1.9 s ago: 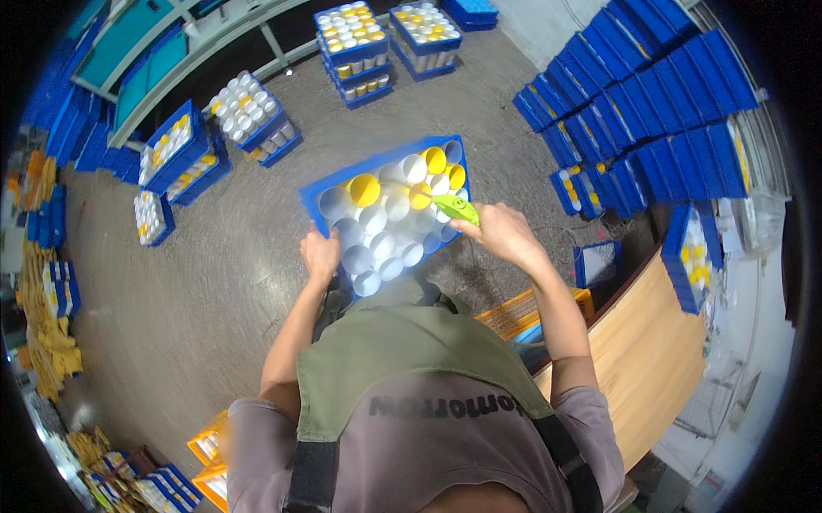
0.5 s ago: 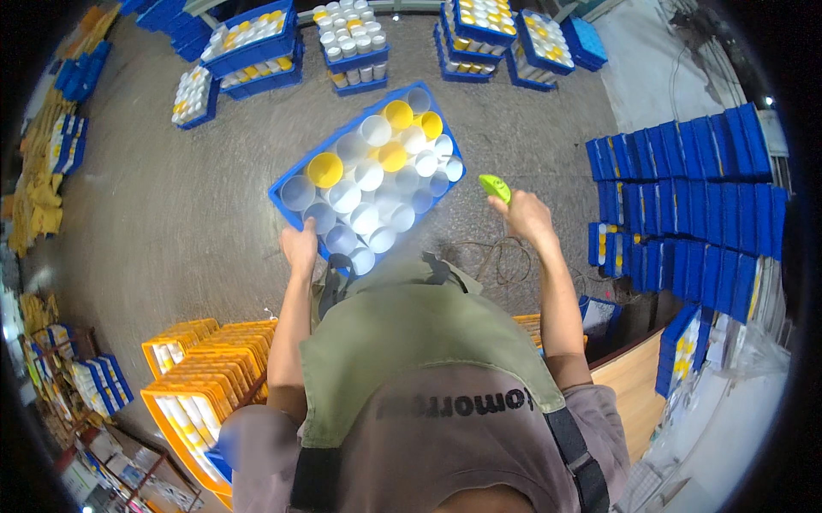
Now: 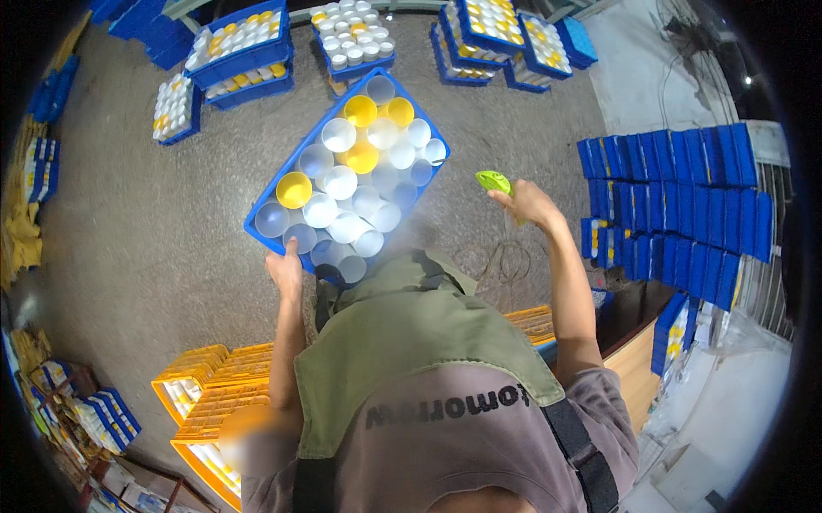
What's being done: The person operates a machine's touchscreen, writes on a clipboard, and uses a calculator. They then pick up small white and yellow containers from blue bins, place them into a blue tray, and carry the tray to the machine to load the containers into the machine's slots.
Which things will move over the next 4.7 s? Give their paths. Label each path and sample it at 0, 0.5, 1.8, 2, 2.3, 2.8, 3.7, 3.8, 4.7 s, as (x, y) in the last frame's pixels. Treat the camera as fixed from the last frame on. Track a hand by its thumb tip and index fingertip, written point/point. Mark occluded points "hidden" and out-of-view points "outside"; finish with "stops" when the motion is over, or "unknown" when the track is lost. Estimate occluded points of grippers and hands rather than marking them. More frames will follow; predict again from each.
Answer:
blue tray of mostly white cups: (349, 177) (215, 75) hidden hidden hidden hidden hidden hidden hidden
green air blow gun: (495, 182) (404, 167) outside outside outside outside (487, 187) (497, 207) (584, 293)
left hand: (292, 241)/(288, 240) (258, 213)/(260, 224) (170, 63)/(170, 72) (162, 64)/(163, 68) (160, 57)/(161, 61) outside/(214, 3) (386, 56)/(381, 58) (403, 58)/(398, 61) (655, 283)/(650, 282)
right hand: (489, 195)/(514, 213) (403, 176)/(436, 181) outside outside outside (330, 0)/(346, 5) (470, 172)/(479, 179) (483, 191)/(490, 198) (583, 279)/(582, 287)

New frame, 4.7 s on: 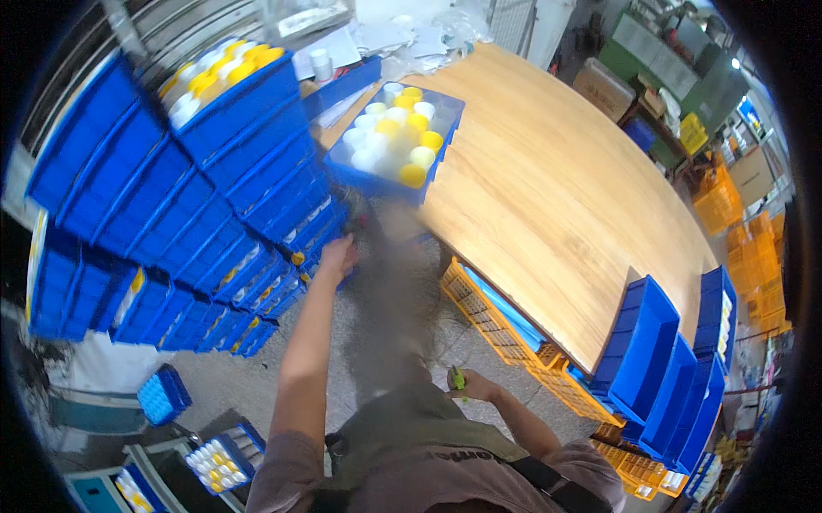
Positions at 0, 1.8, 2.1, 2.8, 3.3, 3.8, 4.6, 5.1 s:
blue tray of white and yellow cups: (396, 139) (358, 462) (371, 462) (370, 481) (367, 488) (359, 490) (358, 483) (366, 492)
green air blow gun: (456, 378) (360, 358) (362, 365) (370, 448) (376, 475) (409, 464) (357, 368) (373, 389)
left hand: (349, 236)/(351, 241) (381, 498)/(369, 500) (389, 494)/(377, 497) (386, 490)/(361, 510) (378, 492)/(356, 510) (374, 496)/outside (393, 509)/(386, 512) (402, 512)/outside
right hand: (445, 399)/(452, 389) (367, 375)/(377, 349) (370, 379)/(375, 352) (384, 456)/(378, 433) (391, 479)/(383, 459) (422, 468)/(414, 448) (366, 378)/(369, 353) (385, 397)/(384, 372)

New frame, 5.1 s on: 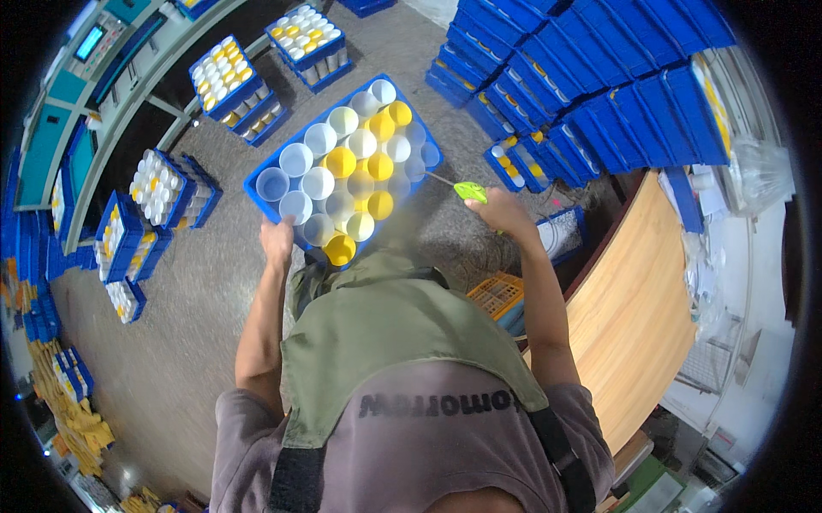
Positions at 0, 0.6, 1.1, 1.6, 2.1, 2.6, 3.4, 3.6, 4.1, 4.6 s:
blue tray of white and yellow cups: (344, 171) (320, 179) (314, 184) (283, 188) (205, 187) (135, 198) (87, 194) (86, 188) (73, 151) (73, 151)
green air blow gun: (470, 192) (426, 238) (410, 235) (402, 177) (296, 105) (285, 99) (205, 70) (198, 70) (192, 70) (201, 98)
left hand: (290, 216)/(280, 213) (285, 223)/(258, 227) (286, 228)/(251, 234) (250, 243)/(244, 241) (194, 252)/(194, 249) (147, 238)/(151, 238) (84, 225)/(91, 227) (82, 216)/(88, 220) (94, 104)/(85, 111) (95, 79)/(89, 90)
right hand: (466, 203)/(483, 205) (427, 252)/(443, 239) (415, 248)/(434, 231) (398, 195)/(418, 175) (291, 114)/(315, 100) (279, 109)/(291, 109) (199, 76)/(208, 75) (191, 77)/(201, 76) (185, 77)/(193, 77) (192, 107)/(203, 104)

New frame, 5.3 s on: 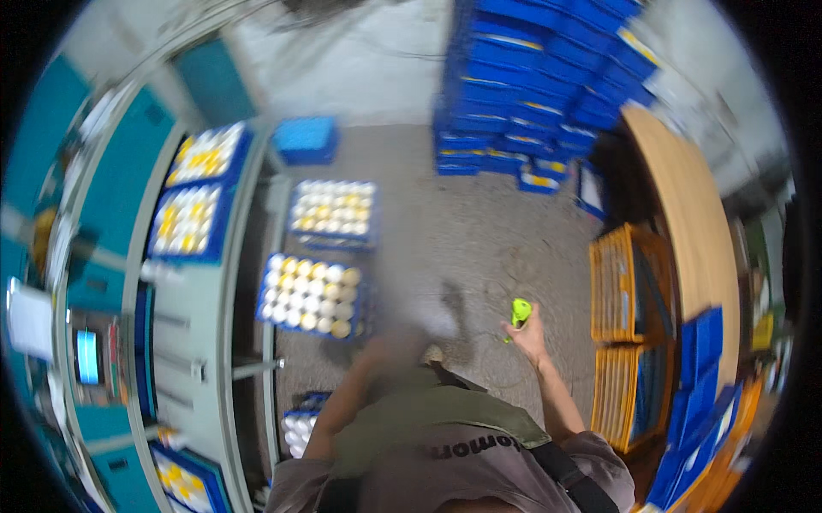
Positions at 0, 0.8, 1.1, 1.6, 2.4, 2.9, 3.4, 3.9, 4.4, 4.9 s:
green air blow gun: (520, 312) (604, 319) (640, 267) (692, 193) hidden hidden hidden hidden hidden hidden
left hand: (400, 353)/(398, 348) (481, 238)/(478, 244) (525, 216)/(521, 213) (469, 320)/(473, 326) (393, 330)/(392, 335) (315, 320)/(320, 327) (205, 240)/(190, 252) (213, 243)/(197, 257) (217, 247)/(199, 257) (211, 239)/(197, 252)
right hand: (507, 325)/(524, 306) (590, 323)/(596, 316) (632, 269)/(641, 264) (677, 161)/(686, 170) (414, 194)/(409, 191) (271, 202)/(269, 203) (241, 168)/(240, 165) (240, 164)/(242, 167) (193, 182)/(194, 177) (197, 166)/(199, 164)

